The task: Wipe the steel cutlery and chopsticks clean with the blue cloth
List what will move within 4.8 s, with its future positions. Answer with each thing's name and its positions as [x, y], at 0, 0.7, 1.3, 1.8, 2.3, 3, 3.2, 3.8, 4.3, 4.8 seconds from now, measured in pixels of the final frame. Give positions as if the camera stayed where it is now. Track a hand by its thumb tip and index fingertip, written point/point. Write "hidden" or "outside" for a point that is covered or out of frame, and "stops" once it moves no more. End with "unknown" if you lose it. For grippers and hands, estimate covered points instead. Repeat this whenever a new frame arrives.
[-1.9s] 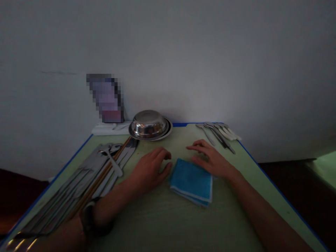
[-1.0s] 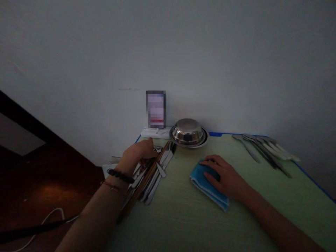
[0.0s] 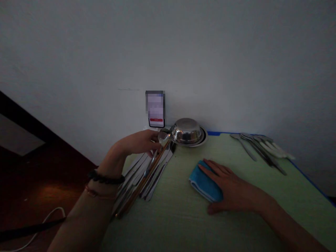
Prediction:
blue cloth: [205, 182] [245, 122] [237, 122] [225, 145] [222, 145] [229, 154] [231, 116] [243, 169] [229, 129] [234, 150]
steel spoon: [159, 139] [208, 133] [192, 137] hidden hidden [217, 137] [223, 121] [220, 127] [217, 131] [219, 137]
left hand: [162, 147]/[166, 146] [213, 136]/[209, 146] [195, 138]/[192, 147] [212, 141]/[211, 150] [214, 140]/[210, 149] [213, 141]/[206, 152] [217, 128]/[213, 140] [220, 149]/[212, 160] [211, 134]/[209, 145] [212, 138]/[207, 149]
right hand: [212, 210]/[201, 165] [256, 112]/[250, 129] [257, 104]/[263, 124] [235, 123]/[220, 143] [220, 139]/[220, 145] [231, 145]/[228, 146] [238, 110]/[234, 117] [232, 161]/[231, 159] [233, 123]/[226, 128] [234, 139]/[224, 137]

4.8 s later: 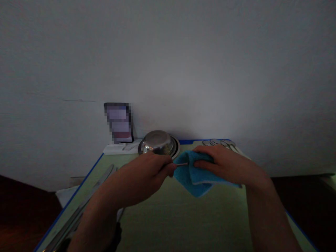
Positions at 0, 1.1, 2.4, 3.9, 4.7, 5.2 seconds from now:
blue cloth: [197, 173] [201, 173] [198, 156] [196, 136] [200, 131] [184, 137]
steel spoon: [181, 165] [181, 162] [186, 154] [187, 145] [192, 148] [187, 147]
left hand: [174, 166]/[172, 176] [178, 163]/[171, 173] [186, 159]/[178, 172] [141, 132]/[164, 118] [186, 167]/[182, 180] [188, 162]/[181, 177]
right hand: [197, 163]/[188, 159] [194, 158]/[191, 159] [196, 138]/[199, 144] [209, 123]/[203, 129] [213, 120]/[206, 121] [197, 128]/[189, 132]

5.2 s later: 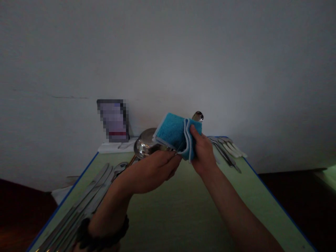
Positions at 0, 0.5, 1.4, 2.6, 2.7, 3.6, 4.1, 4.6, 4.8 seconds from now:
blue cloth: [179, 134] [187, 143] [195, 180] [200, 181] [200, 181] [198, 154] [202, 158] stops
steel spoon: [182, 144] [172, 145] [171, 162] [175, 164] [175, 164] [180, 151] [183, 155] [184, 153] [185, 152]
left hand: [183, 159]/[176, 175] [154, 149]/[153, 170] [166, 164]/[156, 170] [175, 166]/[166, 173] [176, 166]/[165, 173] [183, 159]/[177, 164] [179, 166]/[181, 173] [183, 156]/[174, 169] [183, 157]/[174, 169]
right hand: [192, 125]/[184, 129] [190, 136]/[185, 134] [186, 173]/[186, 171] [185, 168]/[186, 169] [184, 169]/[188, 171] [195, 135]/[199, 141] [197, 137]/[201, 144] [194, 138]/[200, 145] [193, 138]/[200, 144]

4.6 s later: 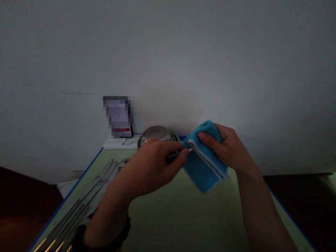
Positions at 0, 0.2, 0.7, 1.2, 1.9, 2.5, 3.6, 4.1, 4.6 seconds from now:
blue cloth: [205, 157] [205, 157] [205, 156] [205, 157] [205, 157] [202, 153] [205, 193] [211, 173] [212, 168]
steel spoon: [189, 150] [190, 150] [189, 150] [189, 150] [189, 150] [184, 148] [181, 170] hidden hidden
left hand: [188, 154]/[179, 166] [188, 154]/[178, 166] [188, 154]/[178, 166] [188, 154]/[179, 165] [188, 154]/[179, 166] [179, 144]/[172, 168] [179, 170]/[168, 182] unknown
right hand: [199, 136]/[204, 143] [199, 136]/[205, 143] [199, 136]/[204, 143] [199, 137]/[204, 142] [199, 137]/[203, 143] [201, 132]/[205, 139] [192, 181]/[195, 178] [201, 161]/[203, 158] [201, 159]/[209, 157]

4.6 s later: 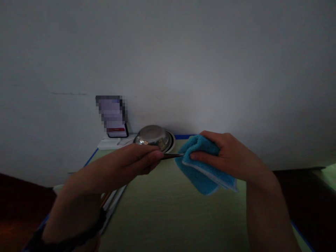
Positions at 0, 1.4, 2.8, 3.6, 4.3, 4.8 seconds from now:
blue cloth: [203, 165] [182, 136] [184, 137] [179, 145] [199, 178] [206, 182]
steel spoon: hidden [186, 144] [175, 149] [178, 137] [166, 154] [173, 155]
right hand: [193, 156]/[200, 154] [191, 126]/[188, 125] [191, 125]/[185, 128] [186, 129]/[181, 137] [186, 162]/[191, 168] [193, 164]/[196, 171]

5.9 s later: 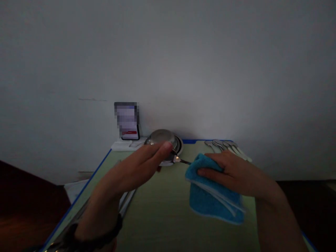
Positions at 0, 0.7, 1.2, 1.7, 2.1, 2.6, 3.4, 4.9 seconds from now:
blue cloth: [212, 190] [197, 194] [192, 190] [208, 138] [196, 140] [207, 182] [209, 177] [209, 174]
steel spoon: [185, 162] hidden hidden [210, 138] [194, 149] [190, 165] [185, 165] [188, 162]
left hand: [169, 142]/[169, 159] [163, 134]/[197, 129] [174, 135]/[193, 130] [200, 159]/[202, 156] [186, 165]/[175, 180] [182, 160]/[170, 174] [167, 165]/[160, 180] [184, 167]/[175, 174]
right hand: [201, 172]/[206, 176] [184, 177]/[188, 179] [184, 172]/[187, 175] [219, 127]/[212, 127] [209, 134]/[205, 131] [202, 175]/[200, 174] [203, 169]/[201, 169] [209, 180]/[197, 161]

